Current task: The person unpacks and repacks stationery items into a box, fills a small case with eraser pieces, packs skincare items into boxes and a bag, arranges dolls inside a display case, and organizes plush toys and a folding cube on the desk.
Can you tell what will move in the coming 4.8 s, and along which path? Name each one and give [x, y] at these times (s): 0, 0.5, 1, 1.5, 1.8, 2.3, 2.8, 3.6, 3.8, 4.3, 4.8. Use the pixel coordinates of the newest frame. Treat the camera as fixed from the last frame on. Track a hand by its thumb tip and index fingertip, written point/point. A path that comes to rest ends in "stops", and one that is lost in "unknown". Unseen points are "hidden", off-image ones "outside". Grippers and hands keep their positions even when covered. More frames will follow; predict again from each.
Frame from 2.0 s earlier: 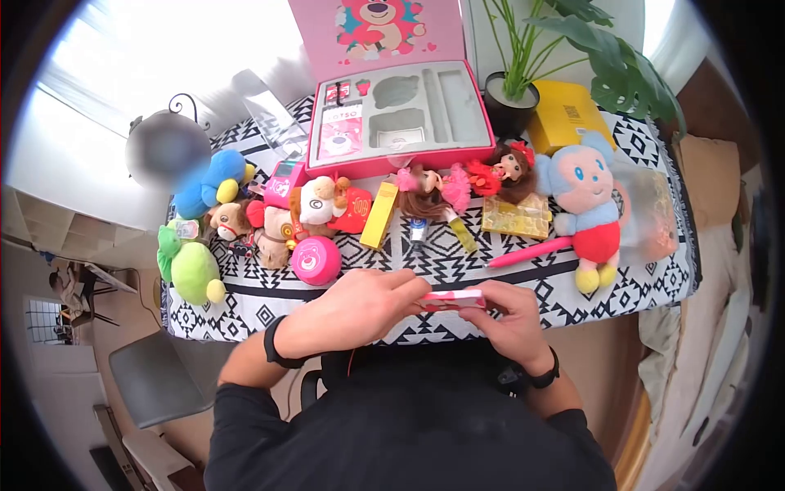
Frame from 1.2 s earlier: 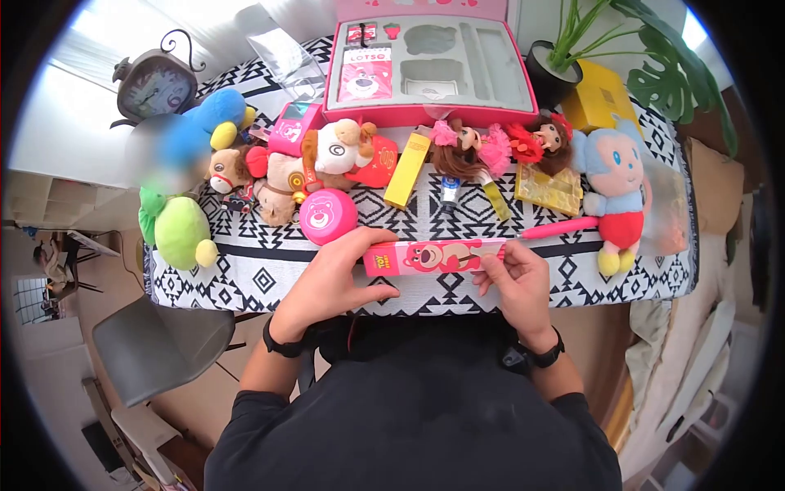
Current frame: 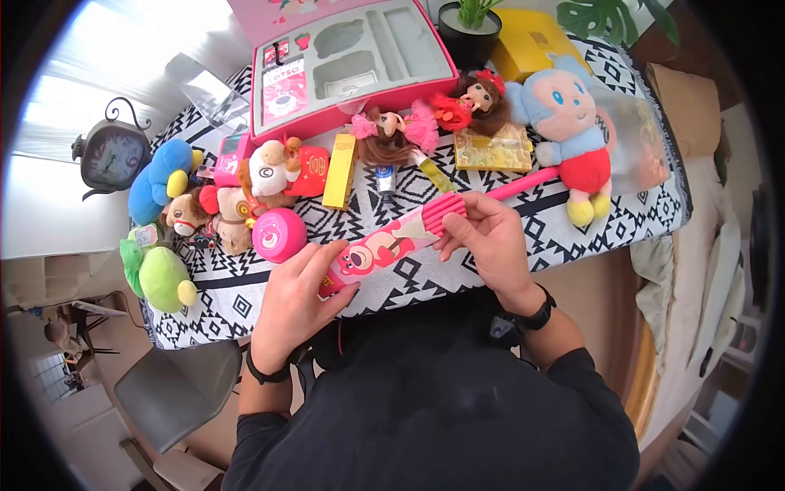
pink bear-print pencil sleeve: [372, 254] [370, 260] [356, 263] [315, 267] [328, 257] [342, 250] [331, 248] [324, 254] stops
bunch of pink pencils: [442, 214] [433, 231] [427, 226] [482, 198] [425, 242] [413, 245] [412, 246] [422, 238] [419, 241] [419, 240] [434, 237]
left hand: [353, 285]/[346, 244] [362, 279]/[359, 243] [351, 279]/[343, 243] [321, 291]/[299, 258] [328, 279]/[305, 247] [344, 273]/[341, 249] [337, 275]/[334, 252] [379, 291]/[384, 265] [376, 291]/[381, 269] [377, 289]/[377, 269] [394, 287]/[398, 268]
right hand: [447, 214]/[437, 205] [432, 228]/[428, 217] [450, 209]/[446, 200] [543, 173]/[536, 167] [465, 208]/[461, 205] [444, 213]/[440, 207] [442, 212]/[438, 201] [455, 214]/[459, 189] [451, 218]/[455, 197] [478, 197]/[475, 183] [505, 206]/[503, 195]

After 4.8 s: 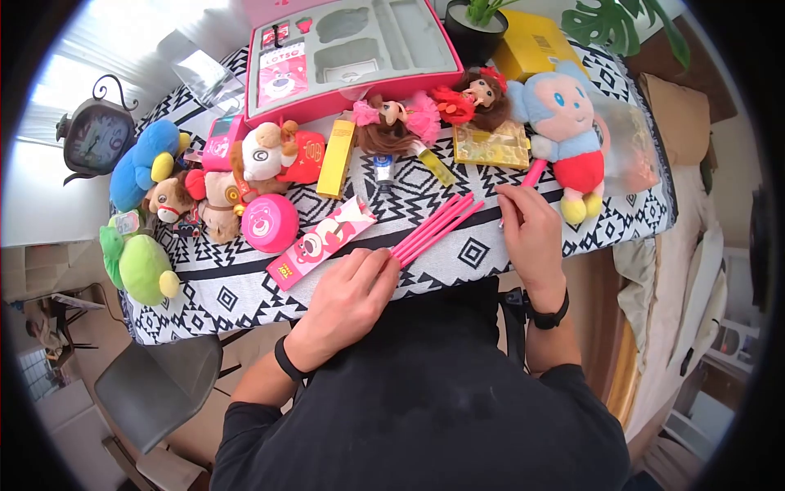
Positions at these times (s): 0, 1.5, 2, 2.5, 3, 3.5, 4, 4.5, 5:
pink bear-print pencil sleeve: [320, 243] [320, 243] [320, 243] [320, 243] [320, 243] [348, 231] [357, 220] [332, 249] [333, 245]
bunch of pink pencils: [433, 228] [455, 205] stops
pair of pink pencils: hidden hidden hidden hidden hidden hidden [381, 206] [370, 222] [373, 227]
left hand: [390, 279]/[396, 259] [397, 269]/[402, 233] [338, 262]/[339, 234] [325, 265]/[317, 239] [263, 99]/[259, 78] [334, 257]/[322, 232] [344, 256]/[331, 227] [322, 280]/[311, 245] [322, 277]/[319, 240]
right hand: [503, 201]/[501, 190] [491, 208]/[494, 195] [469, 232]/[474, 222] [453, 236]/[450, 230] [457, 239]/[455, 231] [461, 240]/[464, 231] [460, 243]/[463, 234] [457, 245]/[458, 235] [452, 246]/[453, 238]

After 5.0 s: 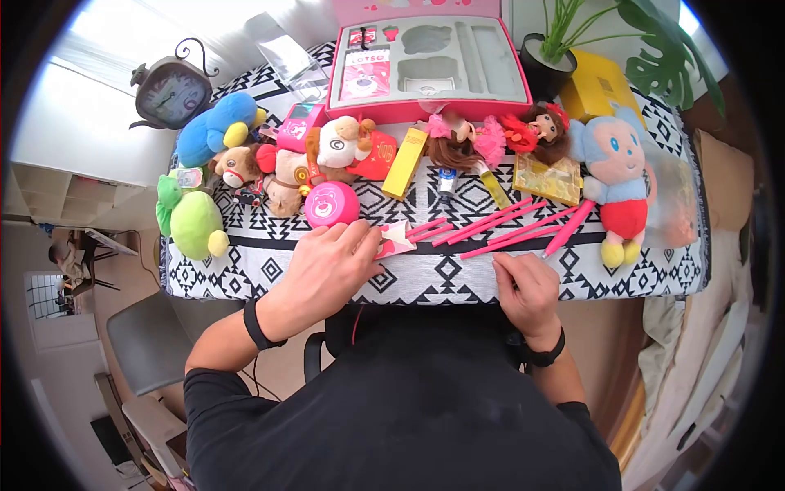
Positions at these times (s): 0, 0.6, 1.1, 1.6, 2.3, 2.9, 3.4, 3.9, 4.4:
pink bear-print pencil sleeve: [388, 241] [355, 251] [355, 251] [360, 233] [339, 216] stops
pair of pink pencils: [428, 230] [428, 230] [428, 230] [426, 221] [407, 208] stops
round pink mini desk vacuum: [331, 205] [299, 205] [259, 225] stops
pink strawberry eraser: [390, 33] [390, 33] [390, 33] [390, 33] [390, 33] [395, 32] [437, 90] [488, 184] [487, 199]
left hand: [371, 267]/[377, 232] [294, 234]/[310, 180] [272, 246]/[264, 203] [344, 258]/[345, 226] [340, 92]/[339, 68] [387, 41]/[387, 29] [389, 30]/[386, 27] [479, 167]/[483, 158] [452, 240]/[463, 225]

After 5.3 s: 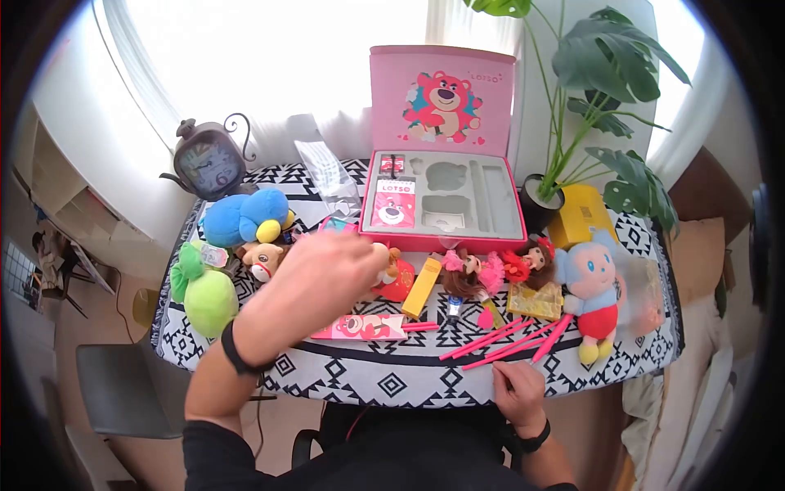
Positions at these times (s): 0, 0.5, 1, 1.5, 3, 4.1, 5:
small clear case with bear label: [391, 163] [395, 164] [397, 163] [398, 160] [423, 363] [406, 376] [413, 363]
black elastic band: [392, 163] hidden hidden hidden [423, 361] [441, 359] hidden
left hand: [369, 280]/[371, 268] [391, 176]/[395, 158] [389, 178]/[392, 159] [389, 168]/[393, 157] [410, 384]/[416, 370] [403, 393]/[404, 354] [417, 377]/[400, 344]
right hand: [498, 368]/[498, 365] [497, 370]/[499, 365] [499, 368]/[499, 363] [499, 366]/[499, 361] [427, 388]/[431, 380] [465, 368]/[466, 352] [442, 382]/[442, 359]

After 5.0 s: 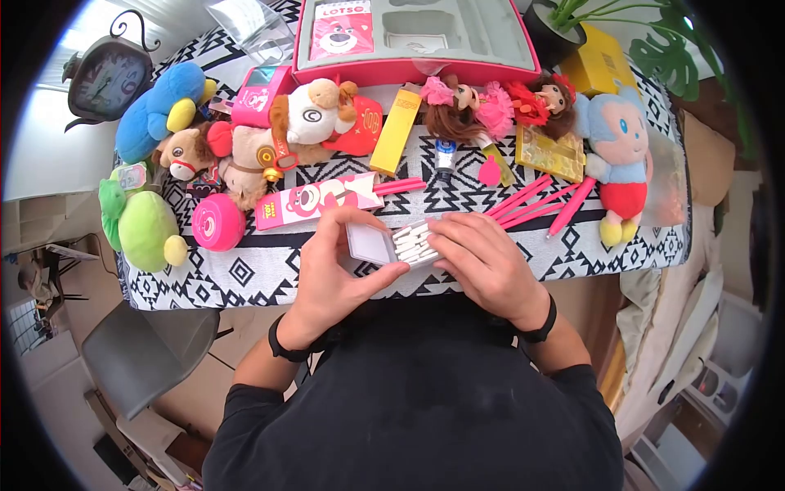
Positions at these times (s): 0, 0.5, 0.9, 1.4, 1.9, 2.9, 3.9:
small clear case with bear label: [395, 245] [407, 235] [412, 232] [441, 222] [474, 203] [289, 187] [335, 208]
small white eraser pieces: [415, 243] [421, 225] [415, 211] [442, 207] stops
left hand: [404, 266]/[373, 220] [389, 248]/[373, 223] [375, 238]/[370, 226] [403, 234]/[400, 223] [442, 234]/[439, 212] [237, 235]/[242, 207] [306, 238]/[317, 216]
right hand: [439, 268]/[436, 238] [448, 247]/[448, 218] [449, 240]/[450, 208] [483, 211]/[486, 181] [514, 174]/[516, 150] [470, 221]/[474, 199] [480, 235]/[490, 213]

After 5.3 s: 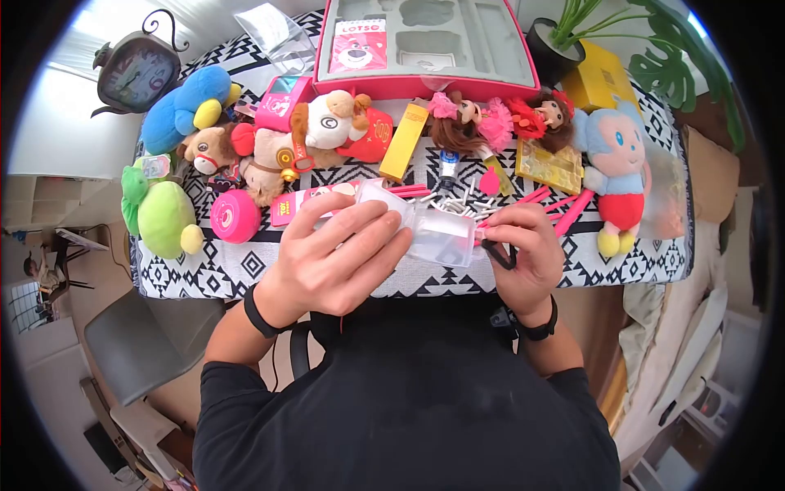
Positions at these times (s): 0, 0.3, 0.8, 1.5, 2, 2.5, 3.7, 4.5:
small clear case with bear label: [415, 225] [318, 181] [306, 185] stops
black elastic band: [499, 252] [374, 163] stops
pink Lotso notepad: [358, 45] [358, 45] [358, 45] [360, 44] [376, 46] [569, 187] [550, 190] [550, 190]
left hand: [381, 257]/[404, 230] [286, 214]/[304, 189] [298, 89]/[307, 68] [348, 61]/[365, 8] [361, 46]/[362, 17] [559, 160]/[538, 147] [370, 299]/[370, 282] unknown
right hand: [482, 233]/[492, 223] [481, 232]/[492, 217] [472, 238]/[481, 226] [492, 254]/[502, 241] [489, 258]/[497, 249] [490, 281]/[500, 277] [476, 285]/[482, 247] unknown

